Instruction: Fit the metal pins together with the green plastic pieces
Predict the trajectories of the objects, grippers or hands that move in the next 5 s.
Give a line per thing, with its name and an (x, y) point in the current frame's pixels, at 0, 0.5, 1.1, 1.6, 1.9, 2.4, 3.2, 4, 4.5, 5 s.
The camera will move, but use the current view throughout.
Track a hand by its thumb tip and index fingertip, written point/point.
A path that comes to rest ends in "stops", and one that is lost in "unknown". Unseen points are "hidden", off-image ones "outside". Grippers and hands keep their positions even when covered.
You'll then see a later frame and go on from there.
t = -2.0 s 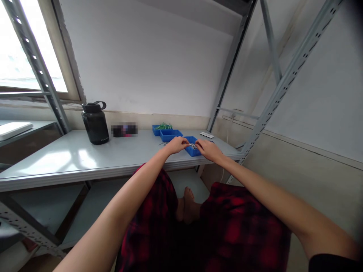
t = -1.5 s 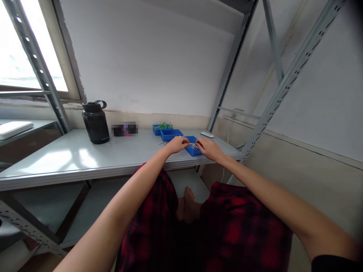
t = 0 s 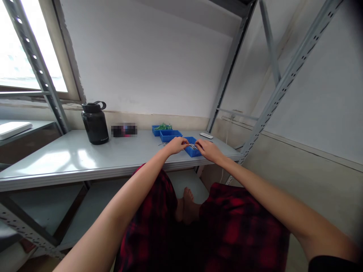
bunch of thin metal pins: (191, 144) (191, 145) (191, 145) (188, 142) (162, 136) (165, 137) (170, 137) (186, 141) (191, 139) (191, 138)
left hand: (187, 145)/(189, 147) (187, 145)/(189, 147) (188, 145)/(189, 147) (185, 143)/(187, 145) (165, 145)/(166, 144) (161, 146)/(163, 144) (168, 141)/(170, 139) (186, 142)/(186, 144) (191, 140)/(190, 143) (192, 138)/(192, 139)

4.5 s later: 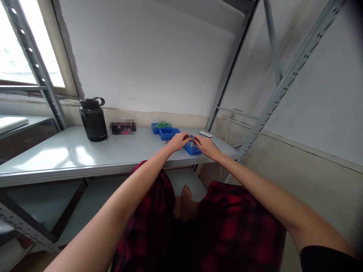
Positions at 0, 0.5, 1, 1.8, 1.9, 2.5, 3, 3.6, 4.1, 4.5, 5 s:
bunch of thin metal pins: (190, 138) (191, 136) (190, 138) (182, 135) (173, 134) hidden hidden (167, 136) (188, 127) (190, 125) (179, 126)
left hand: (190, 139)/(189, 141) (191, 136)/(191, 137) (191, 140)/(192, 141) (183, 137)/(184, 138) (174, 135)/(176, 136) (160, 144)/(161, 144) (163, 144)/(165, 142) (166, 140)/(167, 140) (187, 129)/(190, 131) (192, 123)/(193, 124) (180, 124)/(179, 125)
right hand: (193, 139)/(192, 143) (191, 139)/(191, 143) (193, 140)/(193, 140) (200, 140)/(199, 143) (201, 141)/(201, 145) (199, 143)/(199, 147) (197, 145)/(195, 145) (190, 140)/(189, 140) (191, 132)/(189, 132) (190, 125)/(189, 130) (177, 131)/(181, 129)

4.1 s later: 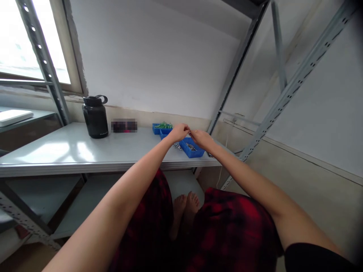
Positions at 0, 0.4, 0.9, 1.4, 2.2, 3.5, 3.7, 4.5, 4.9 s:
bunch of thin metal pins: (188, 130) (191, 128) (180, 129) (177, 133) (175, 131) (177, 133) (175, 136) (177, 139) (178, 136)
left hand: (188, 132)/(190, 134) (192, 126)/(193, 127) (180, 127)/(180, 128) (180, 133)/(178, 135) (178, 132)/(178, 135) (180, 132)/(178, 135) (179, 136)/(176, 138) (178, 140)/(177, 142) (179, 137)/(179, 139)
right hand: (191, 135)/(190, 135) (191, 128)/(190, 133) (178, 133)/(181, 131) (183, 136)/(182, 137) (177, 135)/(175, 131) (177, 134)/(176, 136) (178, 136)/(178, 134) (184, 142)/(184, 140) (184, 135)/(184, 135)

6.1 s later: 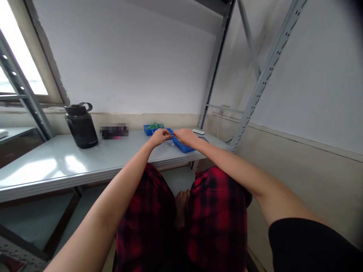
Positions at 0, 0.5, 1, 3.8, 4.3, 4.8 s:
bunch of thin metal pins: (171, 135) (169, 135) (171, 135) (159, 141) stops
left hand: (172, 137)/(170, 138) (171, 137)/(170, 137) (172, 135)/(171, 140) (161, 144)/(161, 145) (162, 145)/(161, 146) (161, 144)/(162, 142)

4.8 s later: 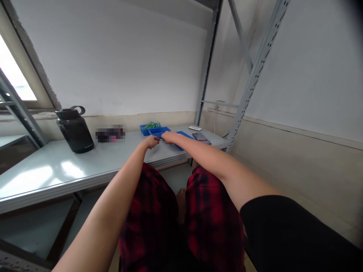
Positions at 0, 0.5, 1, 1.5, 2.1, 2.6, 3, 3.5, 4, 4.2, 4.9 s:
bunch of thin metal pins: (158, 140) (163, 138) (165, 138) (165, 137) (168, 136) (167, 134) (167, 134) (167, 135) (166, 135) (166, 135) (164, 132)
left hand: (158, 144)/(160, 142) (163, 139)/(164, 141) (167, 138)/(166, 140) (168, 137)/(168, 139) (170, 138)/(170, 140) (168, 135)/(168, 137) (169, 135)/(170, 137) (169, 137)/(169, 139) (169, 136)/(168, 138) (169, 136)/(169, 138) (167, 134)/(167, 134)
right hand: (168, 142)/(164, 142) (173, 139)/(167, 141) (175, 139)/(170, 140) (176, 141)/(176, 142) (177, 144)/(178, 145) (171, 137)/(173, 139) (170, 135)/(170, 135) (174, 140)/(174, 142) (178, 141)/(177, 142) (175, 141)/(175, 142) (172, 137)/(173, 140)

